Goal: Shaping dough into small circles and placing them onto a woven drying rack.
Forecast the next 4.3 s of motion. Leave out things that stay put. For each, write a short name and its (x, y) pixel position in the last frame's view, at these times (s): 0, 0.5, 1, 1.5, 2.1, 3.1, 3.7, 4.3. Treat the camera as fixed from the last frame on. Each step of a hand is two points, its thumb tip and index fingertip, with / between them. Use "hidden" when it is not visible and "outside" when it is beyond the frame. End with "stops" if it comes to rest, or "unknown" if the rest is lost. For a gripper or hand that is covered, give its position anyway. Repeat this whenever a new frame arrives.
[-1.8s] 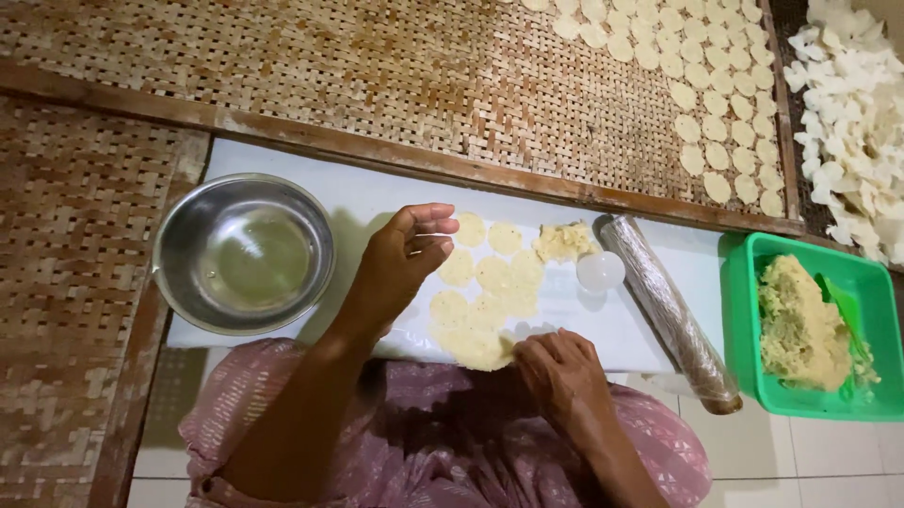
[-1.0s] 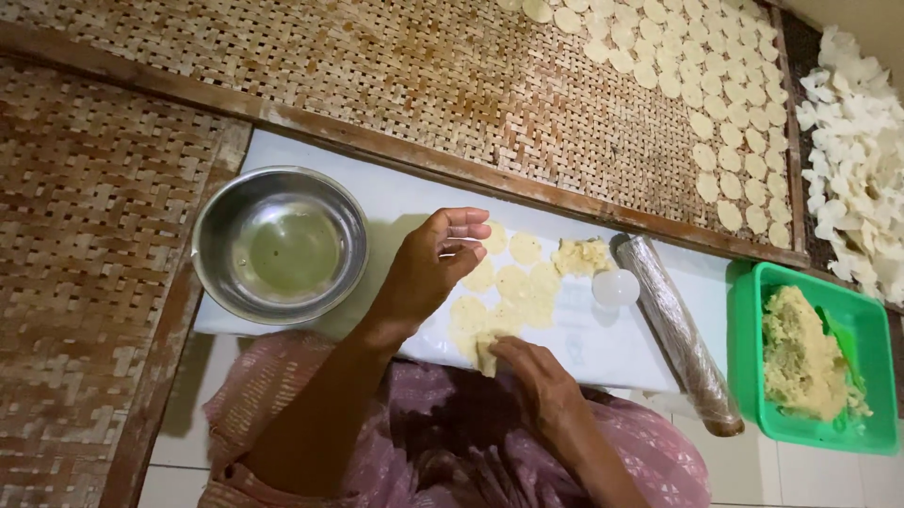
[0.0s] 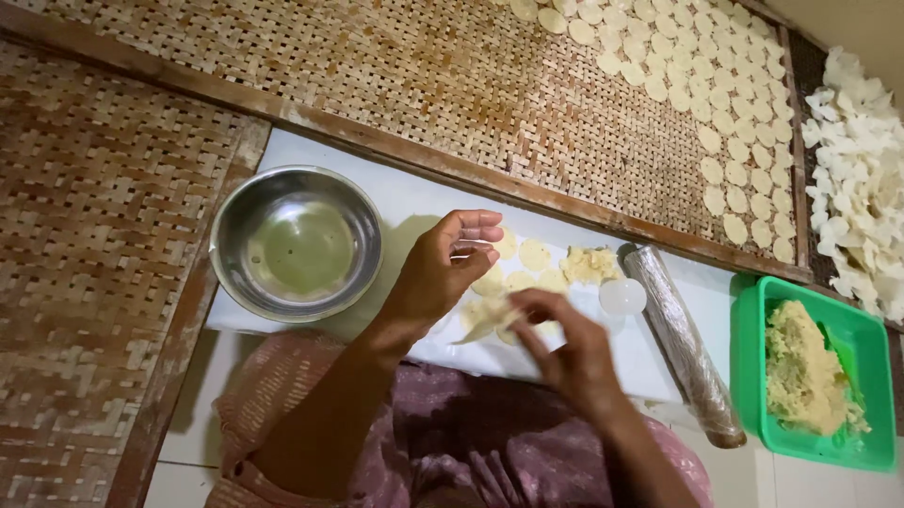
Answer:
ragged dough scrap: (490, 317) (630, 247) (617, 259) (617, 260) (625, 263) (634, 284) (639, 276) (642, 285)
left hand: (495, 255)/(495, 218) (490, 251)/(489, 213) (486, 258)/(487, 223) (486, 261)/(487, 226) (481, 279)/(494, 251) (490, 306)/(505, 290) (477, 243)/(492, 222) (504, 206)/(530, 183)
right hand: (511, 325)/(513, 298) (634, 263)/(641, 237) (630, 267)/(619, 259) (604, 276)/(600, 256) (639, 271)/(624, 249) (413, 260)/(441, 238) (616, 281)/(607, 274) (639, 285)/(639, 290)

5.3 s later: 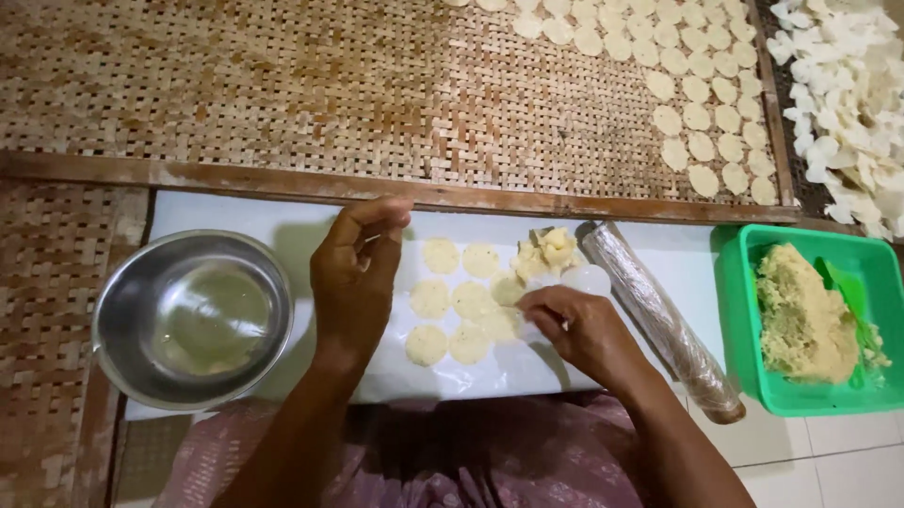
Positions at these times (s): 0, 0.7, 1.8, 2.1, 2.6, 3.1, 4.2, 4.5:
left hand: (398, 226)/(402, 208) (397, 242)/(403, 215) (391, 242)/(401, 216) (395, 245)/(403, 219) (396, 250)/(405, 220) (400, 254)/(404, 226) (406, 254)/(403, 228) (409, 260)/(413, 231)
right hand: (532, 317)/(524, 313) (425, 376)/(431, 359) (533, 255)/(523, 256) (462, 328)/(463, 323) (422, 368)/(430, 355) (431, 368)/(408, 365) (427, 360)/(419, 352) (432, 361)/(433, 356)

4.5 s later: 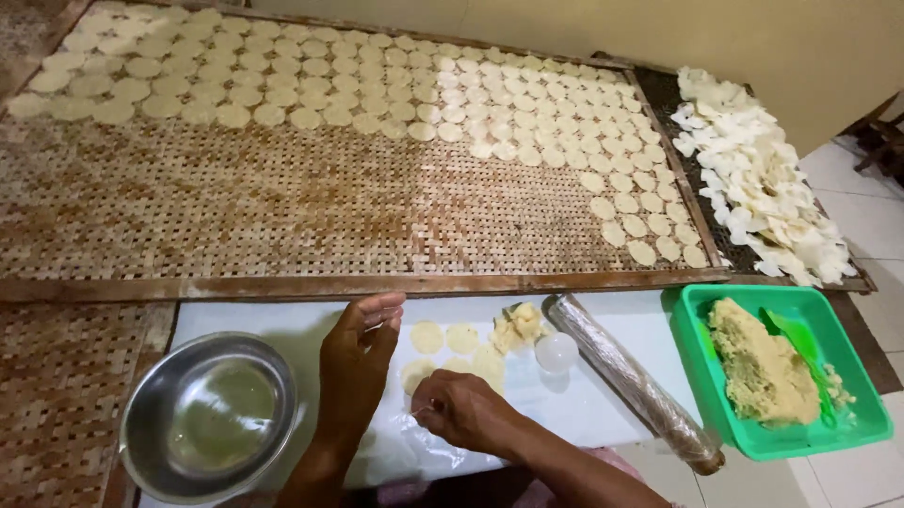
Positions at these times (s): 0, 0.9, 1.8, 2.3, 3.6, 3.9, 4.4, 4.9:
round dough disc: (417, 384) (587, 261) (608, 260) stops
left hand: (396, 327)/(398, 303) (433, 333)/(432, 312) (427, 339)/(428, 317) (428, 341)/(430, 318) (430, 323)/(432, 297) (431, 323)/(434, 298) (431, 324)/(434, 299) (438, 327)/(440, 301)
right hand: (424, 420)/(424, 414) (595, 257)/(589, 258) (627, 259)/(614, 254) (624, 249)/(612, 260) (457, 347)/(466, 336) (463, 333)/(454, 321) (454, 343)/(454, 325) (438, 331)/(455, 341)

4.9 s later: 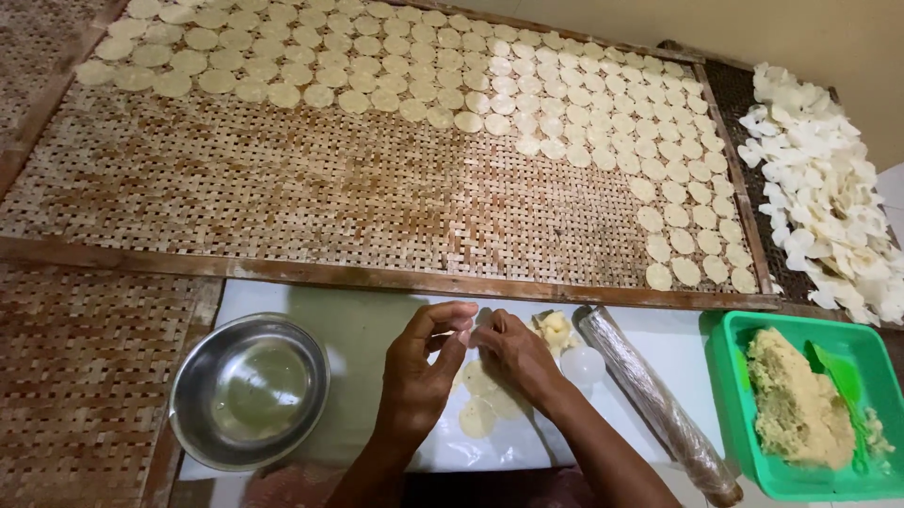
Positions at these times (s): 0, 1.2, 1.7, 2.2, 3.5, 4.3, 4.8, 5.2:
round dough disc: hidden hidden (495, 332) (521, 308) (607, 181) (618, 181) (619, 179) (617, 187)
right hand: (466, 335)/(483, 346) (482, 349)/(490, 337) (495, 336)/(498, 326) (539, 306)/(525, 297) (623, 183)/(617, 176) (628, 187)/(626, 179) (638, 183)/(629, 174) (653, 178)/(646, 167)

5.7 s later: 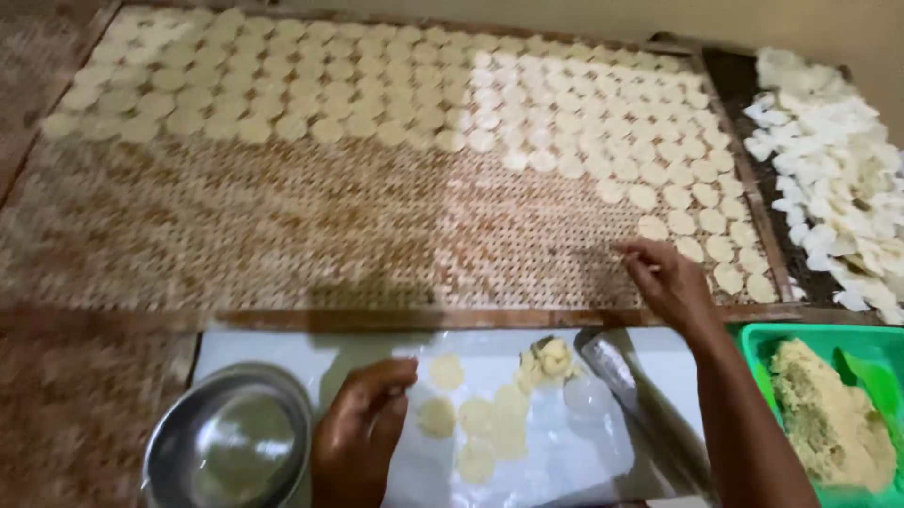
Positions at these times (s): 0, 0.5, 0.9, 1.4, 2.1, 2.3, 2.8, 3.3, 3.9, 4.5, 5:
round dough disc: (446, 371) (446, 371) (446, 371) (437, 390) (442, 379) (438, 387) (425, 368) (448, 392) (526, 300) (612, 225) (614, 220)
left hand: (401, 408)/(408, 376) (389, 415)/(390, 379) (388, 425)/(395, 386) (397, 421)/(402, 386) (420, 399)/(411, 364) (403, 392)/(409, 358) (401, 391)/(402, 350) (426, 392)/(428, 354) (434, 403)/(429, 361) (429, 404)/(428, 371) (424, 407)/(425, 375)
right hand: (630, 265)/(624, 251) (459, 392)/(455, 382) (456, 384)/(437, 369) (446, 391)/(445, 380) (454, 395)/(451, 366) (453, 421)/(443, 396) (463, 411)/(444, 388) (465, 409)/(466, 361) (538, 295)/(532, 267) (621, 224)/(626, 206) (632, 221)/(634, 203)

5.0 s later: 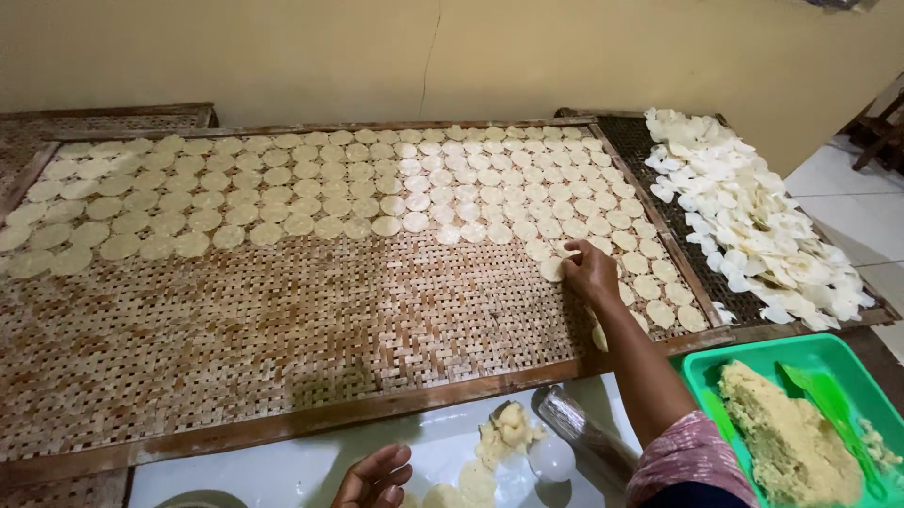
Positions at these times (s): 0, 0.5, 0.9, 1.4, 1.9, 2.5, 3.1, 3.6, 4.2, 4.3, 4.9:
round dough disc: (410, 502) (410, 502) (410, 502) (410, 502) (410, 502) (398, 506) (397, 500) (423, 467) (470, 353) (489, 333) (562, 294)
left hand: (393, 491)/(391, 455) (395, 496)/(390, 459) (357, 494)/(364, 456) outside/(301, 471) outside/(307, 475) outside/(317, 473) outside/(318, 471) outside/(321, 470) (317, 497)/(326, 459) (322, 494)/(329, 456) (330, 491)/(334, 457)
right hand: (567, 267)/(567, 250) (564, 267)/(560, 252) (562, 280)/(559, 261) outside/(425, 500) outside outside outside (416, 477)/(410, 475) (479, 357)/(472, 356) (502, 333)/(493, 329) (580, 296)/(576, 288)

